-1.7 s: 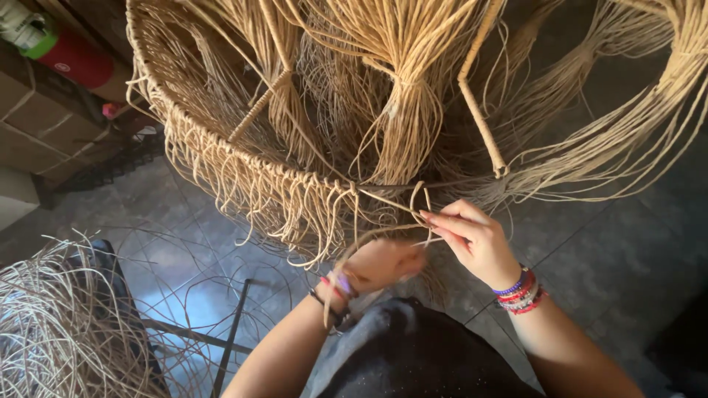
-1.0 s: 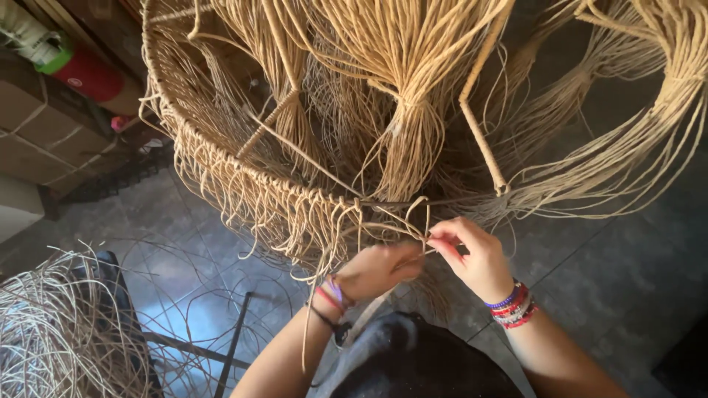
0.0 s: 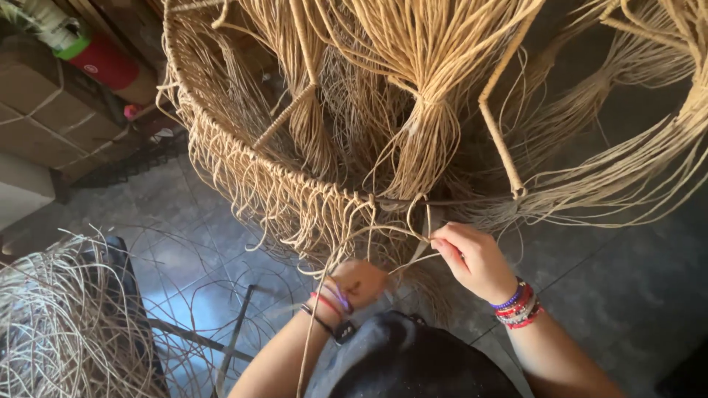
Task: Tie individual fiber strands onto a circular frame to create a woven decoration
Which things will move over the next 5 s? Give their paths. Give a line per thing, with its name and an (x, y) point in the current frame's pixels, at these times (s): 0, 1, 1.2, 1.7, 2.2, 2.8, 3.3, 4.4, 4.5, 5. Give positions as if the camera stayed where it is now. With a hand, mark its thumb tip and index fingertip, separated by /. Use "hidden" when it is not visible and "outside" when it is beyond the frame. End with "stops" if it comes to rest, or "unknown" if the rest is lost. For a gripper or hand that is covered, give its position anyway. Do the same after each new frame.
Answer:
tan fiber strand: (409, 233) (406, 226) (405, 220) (402, 218) (391, 223) (360, 224) (347, 233) hidden hidden hidden
left hand: (417, 269)/(401, 274) (338, 153)/(356, 194) (329, 139)/(355, 178) (321, 129)/(346, 166) (365, 258)/(389, 287) (341, 247)/(353, 278) (341, 297)/(355, 294) outside outside outside
right hand: (434, 240)/(430, 246) (419, 245)/(408, 260) (423, 252)/(417, 267) (426, 268)/(420, 280) (387, 283)/(385, 270) (376, 210)/(413, 209) (382, 233)/(387, 196) outside outside outside

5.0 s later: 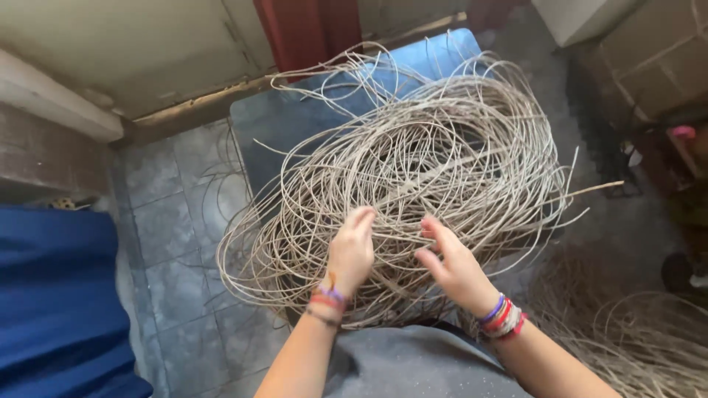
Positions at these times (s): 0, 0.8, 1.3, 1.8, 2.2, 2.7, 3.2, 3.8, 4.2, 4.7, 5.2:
tan fiber strand: hidden (413, 268) (389, 349) (397, 339) (443, 388) outside outside outside outside outside outside
left hand: (370, 232)/(376, 218) (366, 252)/(361, 222) (370, 283)/(380, 298) (382, 318)/(410, 280) (438, 383)/(437, 397) outside (440, 396)/outside outside outside outside (320, 395)/outside
right hand: (421, 251)/(425, 216) (424, 294)/(401, 293) (406, 371)/(395, 375) (425, 363)/(403, 368) (443, 397)/(423, 397) outside outside outside outside outside outside

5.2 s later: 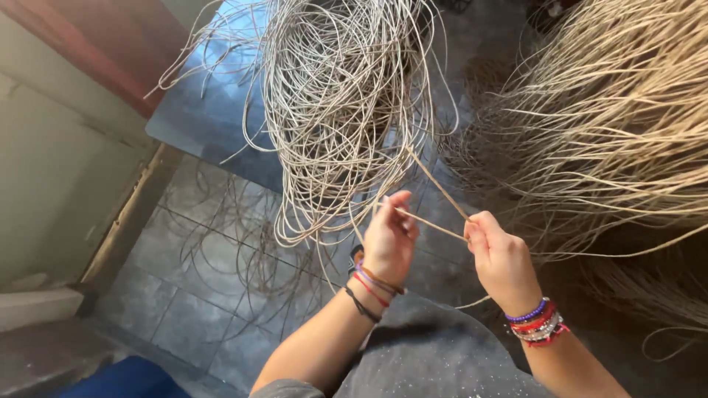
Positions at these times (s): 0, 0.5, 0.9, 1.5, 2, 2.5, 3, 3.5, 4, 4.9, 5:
tan fiber strand: (442, 229) (404, 197) (431, 189) (408, 193) (430, 181) (448, 171) (479, 194) (563, 269) (662, 352) outside outside
left hand: (390, 199)/(409, 195) (409, 208)/(410, 212) (384, 191)/(369, 192) (357, 195)/(355, 200) (371, 194)/(370, 191) (423, 189)/(417, 190) (448, 176)/(438, 176) (553, 253)/(549, 250) (659, 332)/(655, 324) outside outside
right hand: (471, 226)/(469, 237) (419, 190)/(419, 200) (474, 183)/(468, 188) (439, 178)/(432, 177) (476, 166)/(463, 165) (450, 173)/(449, 177) (502, 211)/(492, 210) (583, 283)/(562, 289) (672, 376)/(650, 373) outside outside/(690, 388)

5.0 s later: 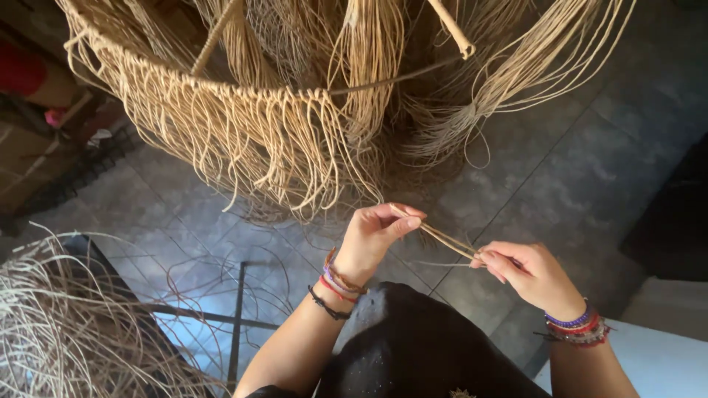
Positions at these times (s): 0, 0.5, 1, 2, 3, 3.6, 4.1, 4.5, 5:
tan fiber strand: (450, 242) (429, 224) (404, 224) (381, 197) (400, 146) (417, 115) (414, 127) (416, 105) (420, 98)
left hand: (422, 220)/(420, 213) (422, 234)/(415, 226) (375, 249)/(359, 184) (360, 235)/(351, 182) (347, 154)/(353, 163) (360, 150)/(357, 135) (396, 112)/(376, 88) (446, 143)/(434, 152) (394, 79)/(376, 64)
right hand: (485, 254)/(478, 265) (438, 229)/(438, 232) (440, 220)/(434, 222) (407, 200)/(397, 197) (454, 137)/(448, 146) (461, 71)/(452, 84) (398, 81)/(398, 74) (436, 137)/(420, 125) (429, 101)/(425, 99)

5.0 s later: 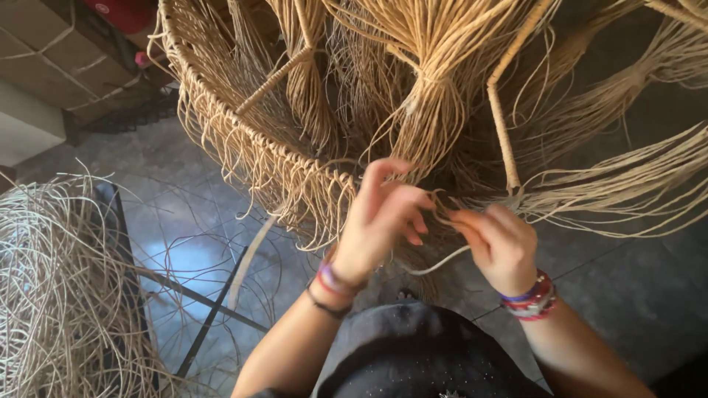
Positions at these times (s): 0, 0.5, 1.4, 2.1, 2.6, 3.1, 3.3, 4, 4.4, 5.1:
tan fiber strand: (442, 219) (438, 223) (438, 217) (437, 221) (412, 214) (408, 226) (386, 222) (370, 205) (371, 194) (368, 204)
left hand: (419, 199)/(410, 170) (373, 270)/(356, 286) (356, 216)/(369, 204) (390, 203)/(411, 184) (383, 206)/(394, 193) (274, 222)/(286, 207) (333, 215)/(345, 195) (337, 159)/(368, 178) (306, 107)/(323, 147) (348, 247)/(371, 254)
right hand: (454, 219)/(450, 216) (456, 217)/(450, 237) (453, 224)/(441, 231) (441, 228)/(424, 235) (428, 233)/(412, 236) (425, 233)/(407, 238) (403, 227)/(384, 234) (398, 223)/(401, 219) (390, 228)/(377, 229) (383, 251)/(370, 234)

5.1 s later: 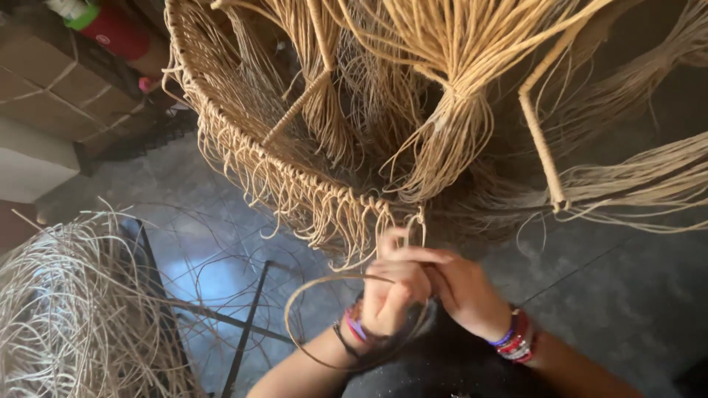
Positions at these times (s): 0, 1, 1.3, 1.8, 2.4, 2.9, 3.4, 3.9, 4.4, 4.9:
tan fiber strand: (418, 232) (356, 232) (321, 268) hidden hidden hidden hidden hidden hidden hidden
left hand: (401, 279)/(425, 282) (365, 259)/(375, 260) (308, 335)/(331, 315) outside outside outside outside outside outside outside
right hand: (428, 271)/(411, 254) (432, 216)/(438, 205) (373, 285)/(354, 265) outside outside (125, 369)/(96, 371) (102, 396)/outside outside outside outside

